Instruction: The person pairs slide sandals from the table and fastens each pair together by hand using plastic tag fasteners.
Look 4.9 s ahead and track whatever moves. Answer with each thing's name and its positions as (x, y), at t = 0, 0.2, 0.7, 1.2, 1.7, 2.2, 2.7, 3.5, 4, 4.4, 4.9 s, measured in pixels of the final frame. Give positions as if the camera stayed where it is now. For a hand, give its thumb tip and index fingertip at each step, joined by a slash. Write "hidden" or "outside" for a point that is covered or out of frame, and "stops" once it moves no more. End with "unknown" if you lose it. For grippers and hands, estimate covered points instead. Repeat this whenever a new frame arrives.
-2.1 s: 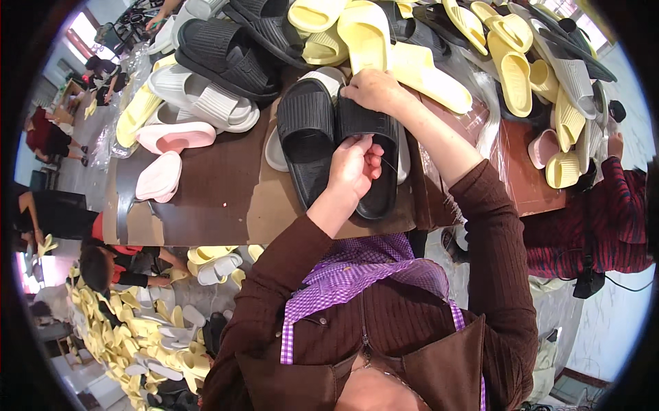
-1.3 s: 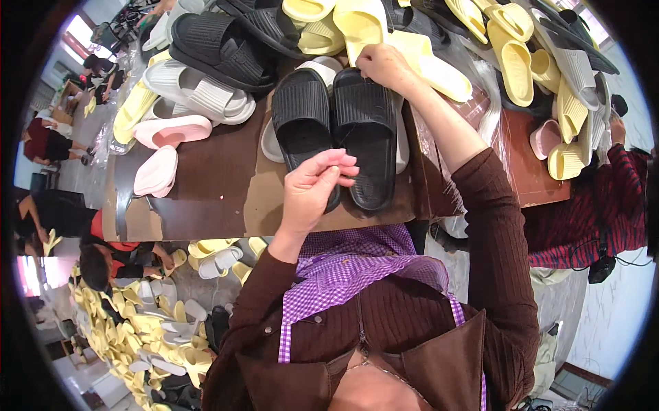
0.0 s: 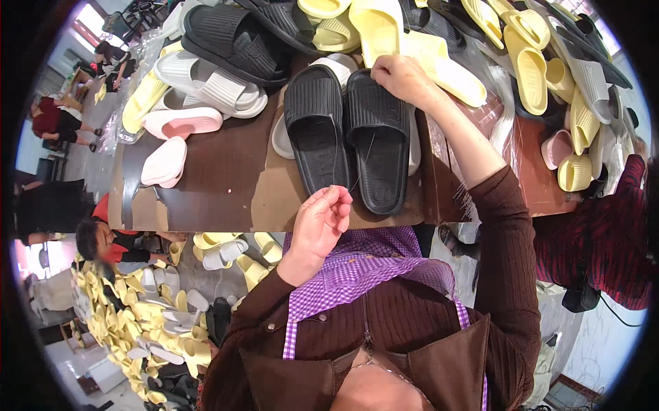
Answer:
black slide sandal: (317, 132) (317, 132) (317, 132) (317, 132) (313, 121) (315, 149) (332, 159) (324, 160) (331, 158) stops
black slide sandal: (378, 141) (378, 141) (378, 141) (378, 141) (378, 141) (376, 154) (383, 168) (382, 174) (385, 174) stops
clear plastic tag fastener: (362, 167) (361, 167) (359, 153) (348, 134) (320, 62) (330, 58) (350, 87) (350, 96) stops
left hand: (331, 187)/(340, 191) (326, 189)/(336, 193) (315, 148)/(324, 155) (331, 120)/(336, 129) (332, 116)/(336, 126) (323, 71)/(327, 69) (341, 85)/(344, 84) (338, 91)/(341, 86) (336, 90)/(342, 89) (335, 93)/(344, 92) (338, 95)/(345, 93)
right hand: (377, 72)/(378, 71) (377, 74)/(377, 73) (370, 72)/(370, 71) (331, 67)/(330, 67) (323, 67)/(322, 72) (338, 65)/(331, 71) (363, 78)/(358, 81) (359, 105)/(359, 104) stops

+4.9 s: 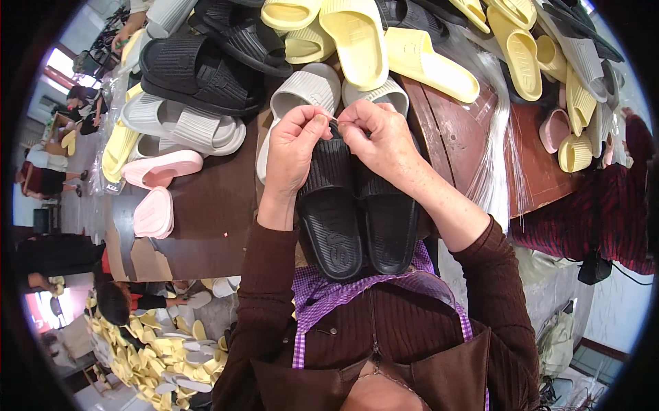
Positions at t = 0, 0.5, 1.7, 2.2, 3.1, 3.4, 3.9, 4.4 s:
black slide sandal: (331, 206) (336, 200) (293, 191) (349, 85) hidden hidden hidden hidden
black slide sandal: (388, 206) (390, 199) (338, 174) (360, 86) hidden hidden hidden hidden
gray slide sandal: (293, 107) (293, 107) (293, 107) (293, 107) (293, 107) (293, 107) (293, 107) (303, 123)
left hand: (320, 117)/(328, 113) (329, 115)/(333, 107) (292, 213)/(288, 190) (331, 191)/(293, 131) (280, 210)/(276, 191) (328, 201)/(326, 177) (335, 204)/(334, 179) (314, 166)/(308, 150)
right hand: (346, 129)/(347, 125) (346, 119)/(350, 111) (364, 217)/(363, 190) (411, 188)/(408, 120) (555, 139)/(553, 124) (496, 154)/(515, 136) (475, 103)/(475, 92) (482, 82)/(485, 80)

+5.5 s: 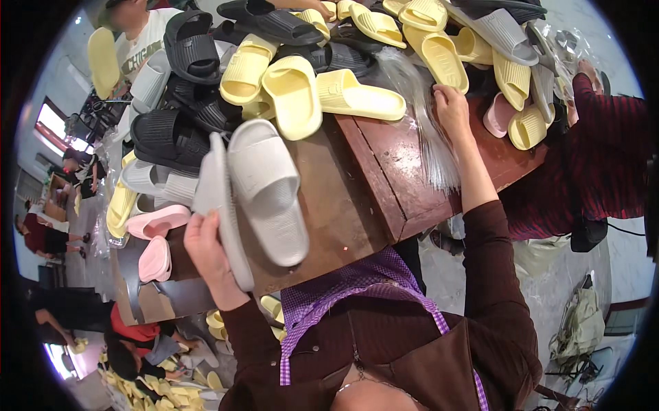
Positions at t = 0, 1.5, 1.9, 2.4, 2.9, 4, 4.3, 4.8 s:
gray slide sandal: (219, 209) outside outside outside outside outside outside hidden
gray slide sandal: (268, 191) hidden outside outside outside outside outside hidden
black slide sandal: (194, 58) (194, 58) (194, 58) (194, 58) (194, 58) (252, 200) (261, 215) (215, 245)
black slide sandal: (189, 31) (189, 31) (189, 31) (189, 31) (189, 31) (276, 129) (285, 166) (306, 128)
left hand: (212, 213)/(216, 211) (342, 79)/(347, 57) (235, 115)/(229, 97) (270, 153)/(263, 142) (287, 129)/(275, 120) (232, 214)/(228, 182) (241, 250)/(232, 220) (165, 247)/(161, 227)

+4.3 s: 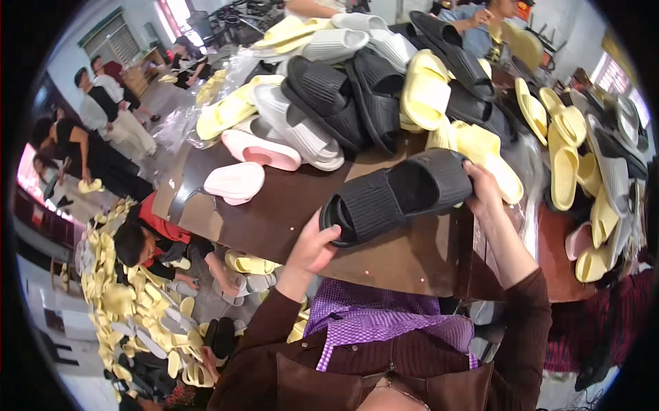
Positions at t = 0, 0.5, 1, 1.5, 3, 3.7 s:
black slide sandal: (371, 208) (321, 207) (381, 182) (415, 213) stops
black slide sandal: (424, 183) (447, 160) (413, 202) (344, 216) (353, 209) (353, 209)
clear plastic tag fastener: hidden hidden hidden hidden (505, 306) (535, 342)
left hand: (341, 228)/(343, 196) (267, 179)/(271, 158) (387, 147)/(384, 142) (335, 219)/(327, 180) (525, 261)/(530, 253) (525, 259)/(530, 252)
right hand: (465, 161)/(458, 162) (512, 134)/(504, 130) (439, 132)/(428, 123) (372, 150)/(376, 138) (497, 326)/(502, 318) outside

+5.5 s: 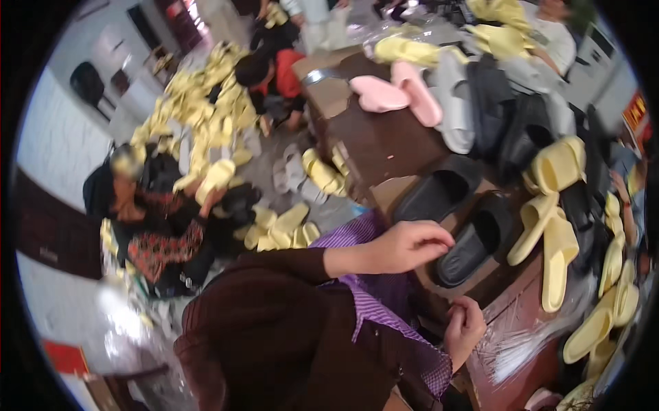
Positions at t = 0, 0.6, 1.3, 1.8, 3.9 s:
clear plastic tag fastener: hidden (435, 265) (416, 226) (411, 222) (402, 218)
left hand: (439, 250)/(448, 244) (419, 261)/(430, 256) (390, 223)/(397, 227) (388, 220)/(395, 226) (378, 216)/(384, 222)
right hand: (457, 308)/(455, 303) (433, 277)/(430, 274) (452, 255)/(457, 242) (443, 260)/(434, 201) unknown

